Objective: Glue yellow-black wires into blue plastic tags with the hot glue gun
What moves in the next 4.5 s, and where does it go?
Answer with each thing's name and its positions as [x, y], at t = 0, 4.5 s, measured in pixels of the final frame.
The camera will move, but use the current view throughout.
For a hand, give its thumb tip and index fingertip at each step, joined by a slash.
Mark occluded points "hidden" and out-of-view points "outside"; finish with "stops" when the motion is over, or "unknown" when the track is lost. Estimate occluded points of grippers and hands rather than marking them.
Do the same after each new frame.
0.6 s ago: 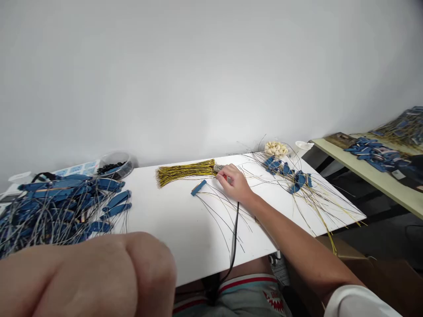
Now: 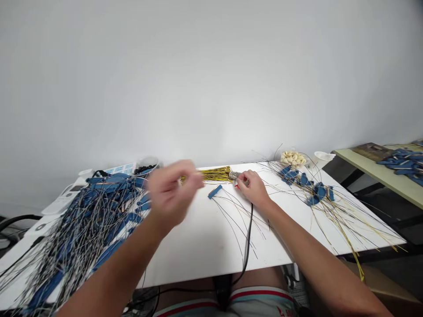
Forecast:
left hand: [207, 178]/[204, 186] [183, 179]/[182, 176]

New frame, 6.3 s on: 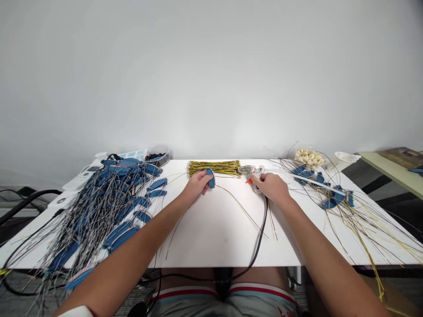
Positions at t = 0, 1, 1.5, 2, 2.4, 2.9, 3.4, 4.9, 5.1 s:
blue plastic tag with thin wires: [210, 178] [211, 180] [225, 184] [203, 174] [195, 170] [219, 190] [226, 195] [221, 193] [212, 183]
single yellow-black wire: [243, 207] [235, 199] [241, 187] [234, 184] [233, 180] [238, 188] [238, 191] [233, 189] [234, 185]
left hand: [213, 176]/[210, 182] [216, 176]/[218, 182] [232, 185]/[229, 190] [208, 174]/[210, 179] [201, 170]/[202, 177] [227, 190]/[229, 189] [230, 192]/[228, 201] [225, 182]/[226, 197] [214, 173]/[217, 185]
right hand: [251, 176]/[261, 188] [226, 198]/[229, 197] [236, 186]/[236, 189] [239, 188]/[241, 194] [238, 189]/[241, 193] [234, 191]/[238, 199] [234, 191]/[240, 199] [235, 188]/[240, 196] [253, 173]/[261, 184]

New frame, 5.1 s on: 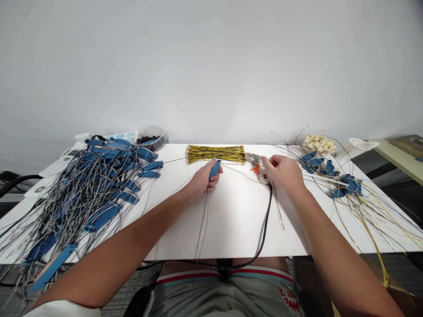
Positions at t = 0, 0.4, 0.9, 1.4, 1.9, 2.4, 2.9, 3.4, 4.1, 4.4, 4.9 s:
white hot glue gun with orange trigger: [260, 163] [259, 158] [288, 141] [249, 168] [246, 169] [248, 169] [247, 170] [249, 170] [250, 166] [249, 166] [247, 169]
left hand: [217, 159]/[219, 173] [210, 155]/[214, 166] [210, 157]/[213, 167] [212, 159]/[216, 169] [216, 162]/[220, 173] stops
right hand: [260, 160]/[267, 171] [254, 166]/[265, 172] [279, 148]/[278, 152] [238, 175]/[237, 178] [235, 175]/[238, 187] [236, 176]/[241, 189] [235, 175]/[242, 191] [236, 175]/[243, 191] [240, 172]/[239, 185] [240, 172]/[239, 185] [238, 173]/[236, 183]

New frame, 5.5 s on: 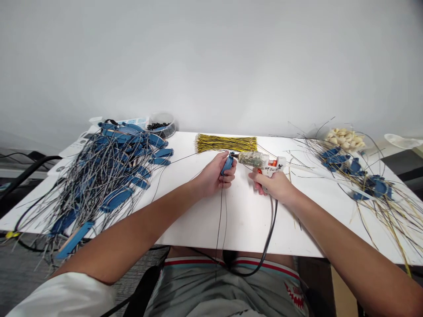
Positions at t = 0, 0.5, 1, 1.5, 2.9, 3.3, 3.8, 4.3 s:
right hand: [248, 175]/[257, 185] [248, 176]/[256, 186] [247, 175]/[255, 185] [246, 176]/[255, 185] [247, 169]/[249, 176] [246, 170]/[250, 181] [246, 170]/[251, 181] [245, 169]/[254, 184]

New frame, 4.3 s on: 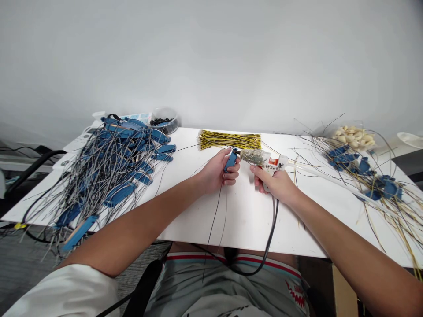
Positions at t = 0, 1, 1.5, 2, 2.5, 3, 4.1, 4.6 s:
white hot glue gun with orange trigger: [266, 161] [267, 161] [267, 161] [266, 161] [266, 161] [265, 162] [276, 156] [273, 155]
blue plastic tag with thin wires: [231, 159] [231, 160] [231, 160] [231, 160] [231, 160] [230, 162] [240, 171] [241, 171]
left hand: [234, 150]/[236, 163] [234, 150]/[237, 164] [234, 150]/[236, 164] [234, 150]/[236, 164] [234, 151]/[236, 164] [234, 150]/[235, 164] [243, 158]/[245, 174] [245, 160]/[245, 176]
right hand: [249, 167]/[257, 182] [249, 167]/[258, 183] [249, 168]/[258, 183] [248, 169]/[259, 182] [248, 169]/[259, 183] [250, 169]/[255, 183] [260, 158]/[257, 163] [271, 154]/[263, 160]

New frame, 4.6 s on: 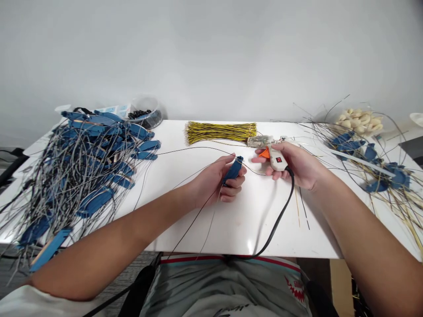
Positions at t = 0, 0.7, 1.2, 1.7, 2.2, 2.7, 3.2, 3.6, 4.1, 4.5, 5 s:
white hot glue gun with orange trigger: [270, 148] [267, 146] [267, 146] [267, 146] [267, 146] [267, 146] [268, 146] [269, 146] [281, 126] [310, 124] [277, 146]
blue plastic tag with thin wires: [233, 170] [234, 170] [240, 178] [242, 181] [241, 180] [238, 177] [232, 168] [231, 167] [230, 166] [230, 166] [222, 158]
single yellow-black wire: [248, 168] [248, 167] [254, 173] [255, 176] [254, 177] [252, 174] [250, 172] [252, 173] [252, 176] [254, 176] [246, 163]
left hand: [238, 156]/[238, 175] [238, 156]/[239, 176] [246, 162]/[245, 189] [247, 166]/[248, 192] [248, 166]/[248, 188] [246, 164]/[243, 185] [240, 156]/[237, 175] [238, 155]/[236, 173] [237, 156]/[236, 173] [235, 156]/[235, 172] [227, 148]/[230, 163]
right hand: [268, 147]/[259, 154] [254, 161]/[255, 171] [252, 178]/[257, 187] [253, 181]/[259, 190] [253, 181]/[261, 188] [250, 178]/[258, 185] unknown

